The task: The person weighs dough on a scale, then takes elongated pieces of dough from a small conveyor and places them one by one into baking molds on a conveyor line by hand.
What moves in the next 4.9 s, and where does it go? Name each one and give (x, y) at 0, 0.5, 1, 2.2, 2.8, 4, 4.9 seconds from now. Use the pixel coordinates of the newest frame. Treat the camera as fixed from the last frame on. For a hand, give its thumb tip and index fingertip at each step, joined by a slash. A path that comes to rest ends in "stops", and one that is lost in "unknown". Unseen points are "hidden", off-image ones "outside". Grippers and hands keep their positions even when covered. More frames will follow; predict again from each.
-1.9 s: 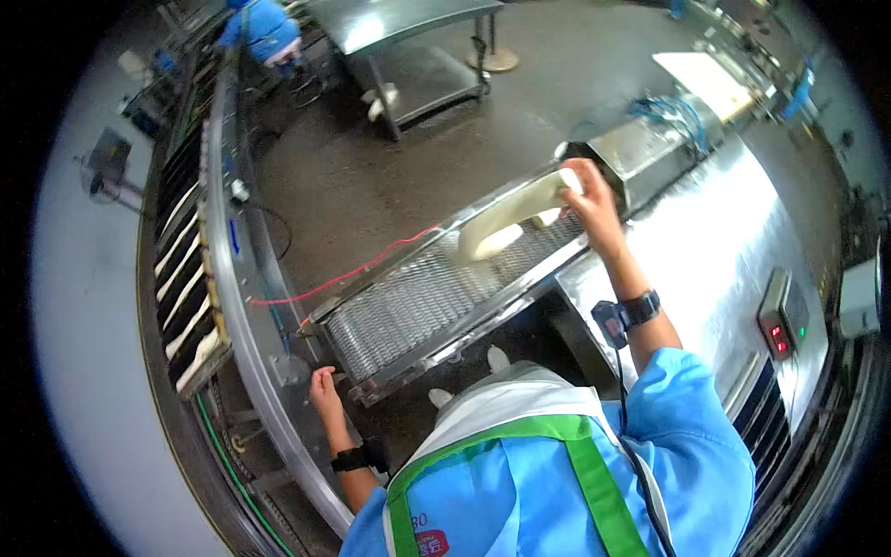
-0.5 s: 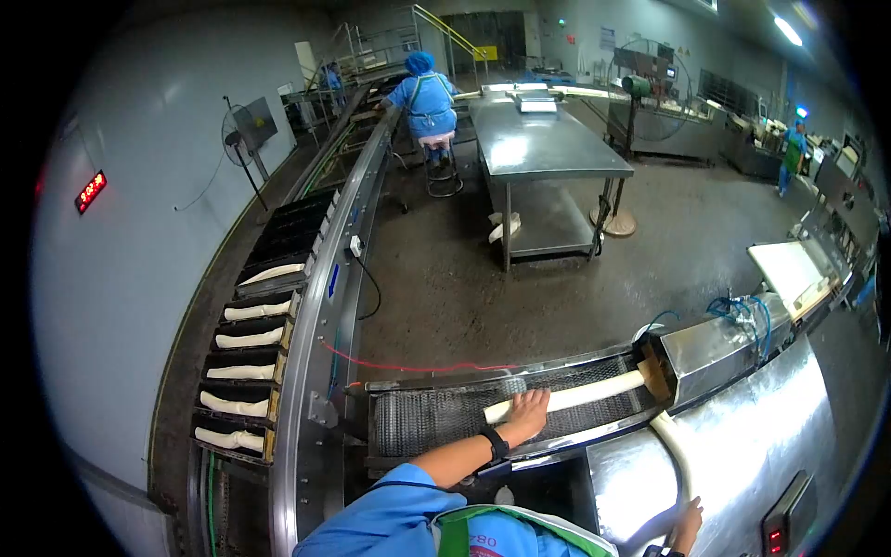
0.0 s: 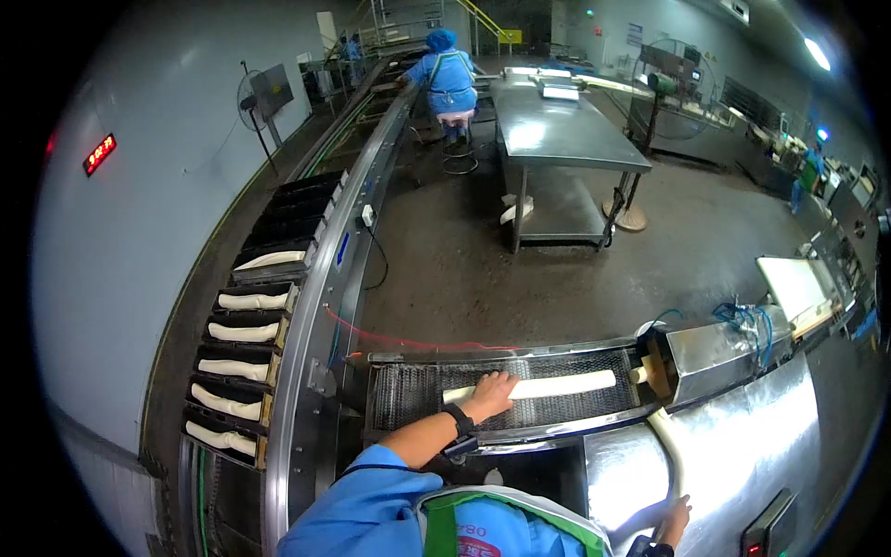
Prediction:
long dough log: (675, 457) (661, 430) (627, 423) (306, 242) (290, 269) (290, 269) (286, 255)
long dough log: (532, 389) (485, 333) (300, 221) (279, 283) stops
long dough log: (638, 375) (638, 375) (638, 375) (638, 375) (477, 326) (295, 252) (295, 252)
long dough log: hidden hidden hidden hidden (520, 315) hidden (428, 213)
left hand: (508, 399)/(519, 377) (472, 328)/(487, 330) (279, 215)/(280, 212) (302, 295)/(297, 293) (295, 304)/(290, 303) (294, 307)/(289, 300) (302, 254)/(297, 252)
right hand: (666, 513)/(685, 499) (634, 486)/(651, 473) (585, 461)/(601, 453) (299, 233)/(301, 225) (443, 321)/(441, 313) (356, 242)/(358, 237) (447, 214)/(444, 202)

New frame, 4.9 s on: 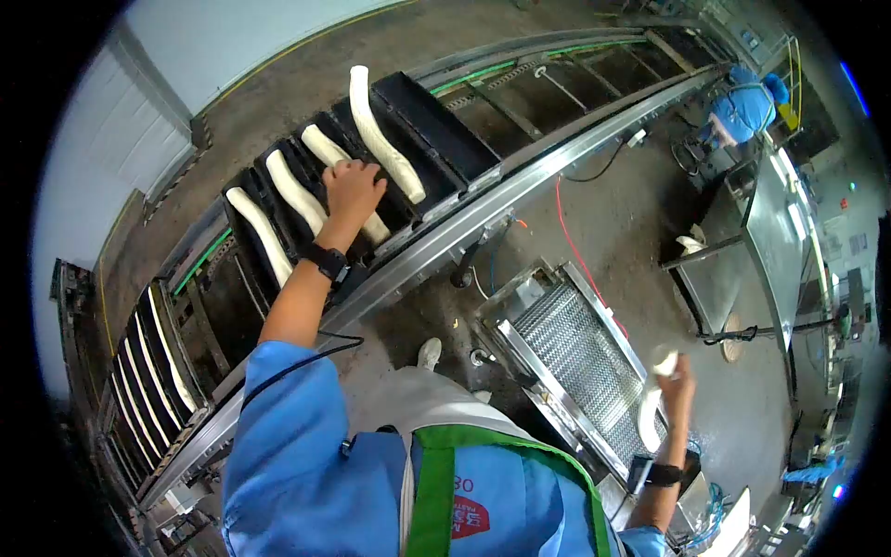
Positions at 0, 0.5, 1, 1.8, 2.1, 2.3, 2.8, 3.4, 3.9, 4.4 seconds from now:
long dough log: (345, 178) (371, 163) (371, 163) (371, 163) (371, 163) (371, 163) hidden hidden hidden hidden
long dough log: (380, 139) (389, 137) (408, 140) (466, 112) (466, 112) (466, 112) (466, 112) hidden hidden hidden
long dough log: (654, 394) (551, 93) (441, 131) (442, 139) (420, 154) (405, 151) (405, 151) hidden hidden hidden
long dough log: hidden hidden hidden (731, 338) (731, 338) (724, 335) (736, 322) (691, 446) (639, 482) (685, 460)
left hand: (383, 182)/(375, 169) (433, 193)/(423, 191) (426, 175)/(424, 177) (437, 147)/(431, 146) (436, 160)/(420, 164) (472, 145)/(459, 147) (639, 217)/(631, 213) (677, 273)/(671, 268) (679, 292)/(676, 287) (664, 294)/(671, 283)
right hand: (659, 374)/(671, 349) (578, 118)/(592, 96) (583, 233)/(575, 217) (660, 254)/(657, 243) (678, 296)/(681, 288) (676, 309)/(680, 303) (703, 293)/(711, 287) (706, 501)/(706, 505) (609, 519)/(611, 526) (663, 473)/(667, 480)

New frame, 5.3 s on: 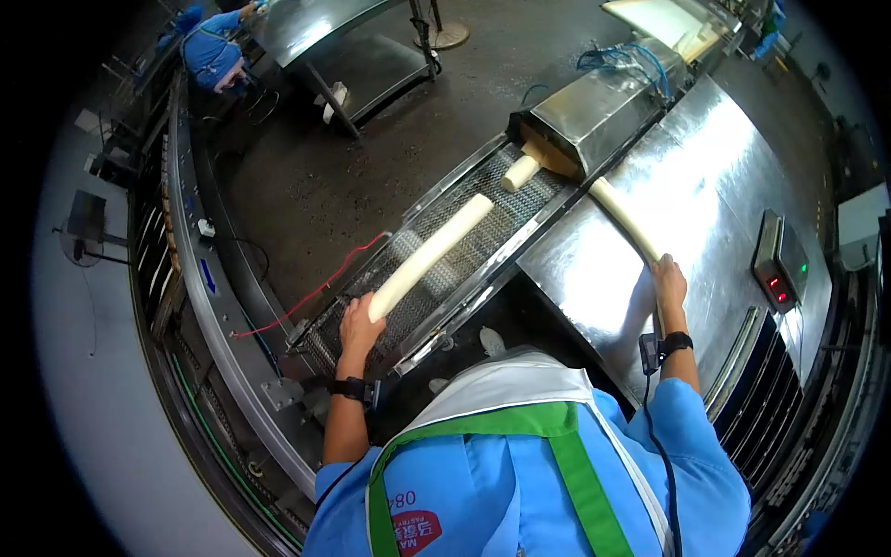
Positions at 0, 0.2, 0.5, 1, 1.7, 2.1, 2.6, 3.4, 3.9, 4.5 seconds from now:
long dough log: (629, 223) (638, 235) (638, 234) (651, 239) (653, 223) (656, 246) (652, 207) (636, 220) (584, 228) (585, 238)
long dough log: (427, 256) (433, 265) (599, 241) (640, 240) (654, 234) (642, 251) (636, 218) (617, 233) (560, 241) (561, 247)
long dough log: (521, 173) (521, 173) (521, 173) (521, 173) (487, 208) (435, 244) (404, 268) (313, 306) (129, 270) (155, 322)
long dough log: hidden hidden hidden hidden hidden hidden (537, 164) (537, 164) (537, 164) (390, 218)
left hand: (381, 319)/(371, 294) (370, 306)/(372, 298) (503, 227)/(506, 216) (502, 255)/(496, 230) (444, 259)/(433, 230) (419, 281)/(409, 257) (393, 295)/(385, 276) (302, 305)/(320, 302) (114, 271)/(119, 266) (356, 275)/(350, 239)
right hand: (654, 265)/(664, 264) (657, 265)/(664, 267) (657, 266)/(665, 267) (648, 288)/(667, 258) (641, 253)/(661, 222) (661, 305)/(672, 275) (663, 267)/(670, 248) (632, 290)/(648, 275) (559, 308)/(581, 284) (574, 308)/(601, 284)

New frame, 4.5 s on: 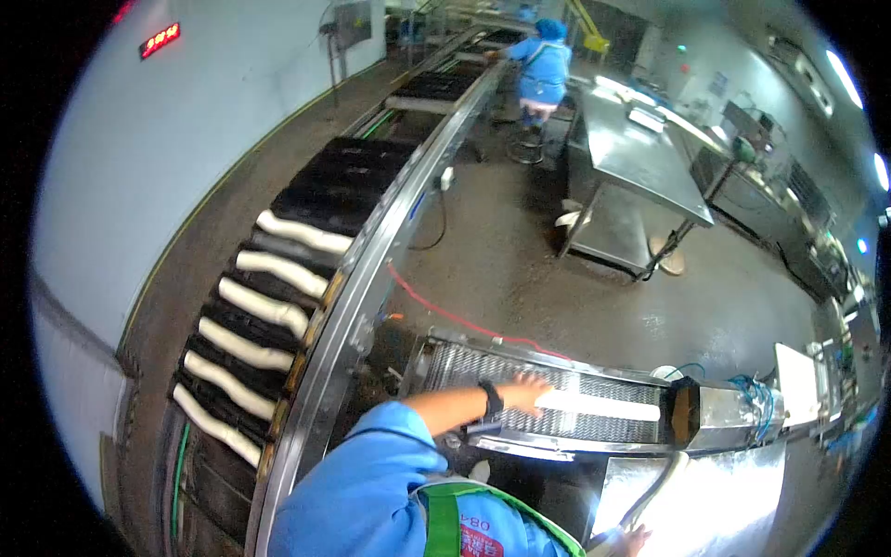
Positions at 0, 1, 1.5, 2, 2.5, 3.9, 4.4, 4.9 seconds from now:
long dough log: (663, 494) (663, 488) (586, 333) (322, 206) (327, 227) (327, 227) (338, 211) (361, 181)
long dough log: (650, 493) (648, 490) (540, 349) (296, 227) (290, 240) (303, 245) (315, 246) (320, 227)
long dough log: (303, 233) (303, 233) (258, 296) (264, 302) (264, 301) (275, 294) stops
long dough log: (592, 405) (299, 211) (291, 273) stops
left hand: (535, 418)/(549, 388) (312, 223)/(307, 217) (301, 308)/(297, 301) (294, 327)/(288, 319) (289, 298)/(284, 293) (339, 269)/(335, 259) (361, 246)/(352, 241) (329, 259)/(314, 260)
right hand: (623, 529)/(648, 524) (651, 484)/(650, 482) (586, 348)/(589, 336) (316, 221)/(323, 202) (551, 316)/(544, 297) (406, 225)/(392, 218) (522, 216)/(517, 210) (552, 208)/(551, 204)

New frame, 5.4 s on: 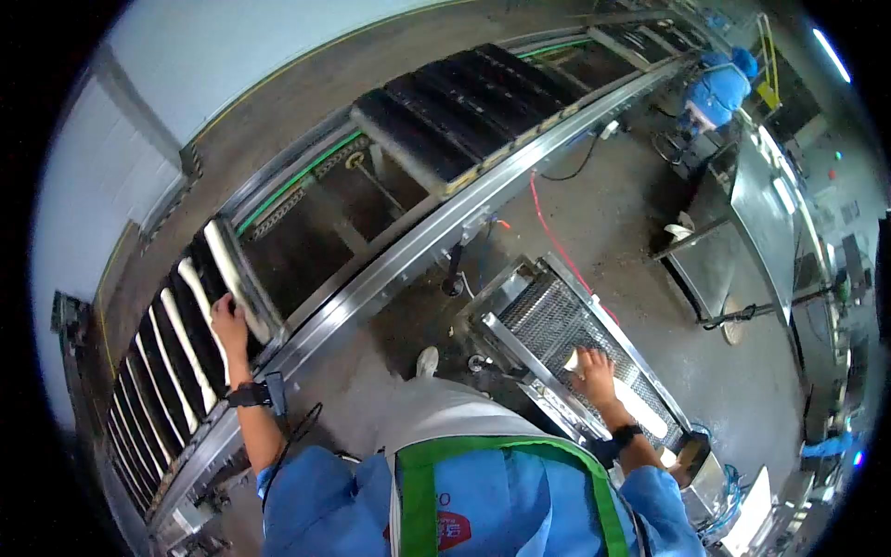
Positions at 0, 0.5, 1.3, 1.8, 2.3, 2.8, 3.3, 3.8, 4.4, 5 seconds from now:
long dough log: (620, 394) (641, 262) (393, 148) stops
long dough log: hidden hidden hidden (612, 407) (612, 324) (393, 151) (379, 152) (373, 175) (354, 165) (374, 160)
long dough log: hidden hidden hidden hidden hidden hidden (634, 427) (624, 419) (581, 166) (422, 118)
black five-slot baking mold: (466, 114) (466, 114) (413, 147) (460, 115) (456, 117) (447, 119) (441, 124) (427, 136) (420, 131) (444, 125)
left hand: (238, 308)/(229, 293) (380, 225)/(369, 203) (381, 209)/(349, 201) (419, 179)/(399, 170) (410, 173)/(411, 169) (402, 176)/(400, 173) (393, 156)/(382, 145) (398, 189)/(388, 180) (407, 203)/(400, 209) (412, 195)/(414, 192)
right hand: (572, 378)/(581, 351) (703, 217)/(707, 201) (502, 261)/(501, 242) (559, 394)/(574, 376) (644, 315)/(653, 299) (467, 185)/(471, 162) (599, 377)/(604, 368) (600, 411)/(609, 392) (635, 164)/(643, 140) (567, 320)/(573, 300)

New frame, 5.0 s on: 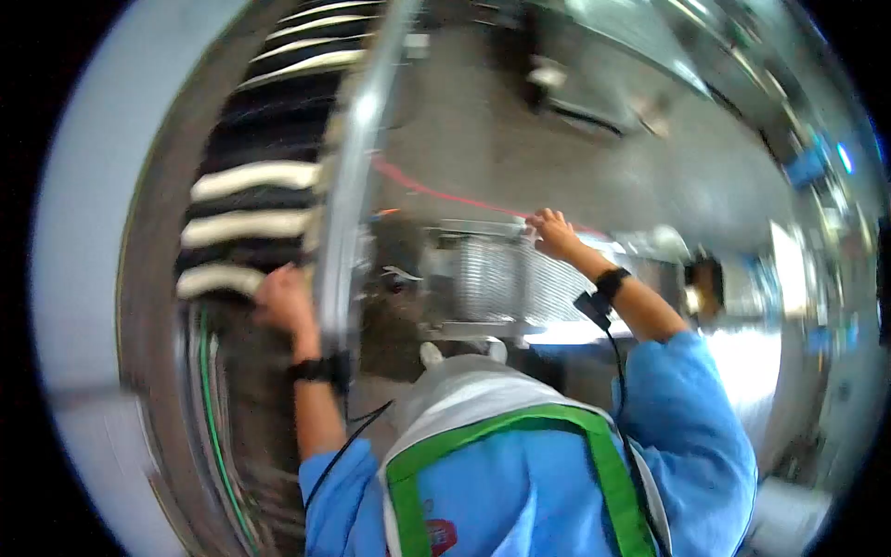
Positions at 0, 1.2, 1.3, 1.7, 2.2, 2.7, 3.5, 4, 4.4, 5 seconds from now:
long dough log: (227, 280) (190, 333) (187, 347) (204, 389) (213, 395) (189, 395) (136, 386) (145, 347) hidden hidden
long dough log: hidden (585, 49) outside (211, 179) stops
black five-slot baking mold: (258, 178) (195, 226) (187, 240) (200, 297) (222, 271) (204, 232) (148, 197) (197, 53) stops
left hand: (289, 273)/(288, 268) (269, 302)/(273, 311) (271, 314)/(272, 320) (280, 352)/(282, 357) (265, 379)/(259, 378) (252, 394)/(244, 395) (222, 424)/(213, 426) (333, 120)/(324, 111) (370, 59)/(346, 33) (350, 99)/(312, 55)
right hand: (538, 247)/(527, 223) (762, 29)/outside outside (440, 181)/(407, 162) (682, 299)/(680, 278) (705, 241)/(705, 234) (391, 38)/(357, 23) (606, 135)/(594, 123) (717, 192)/(712, 174) (712, 171)/(709, 163)

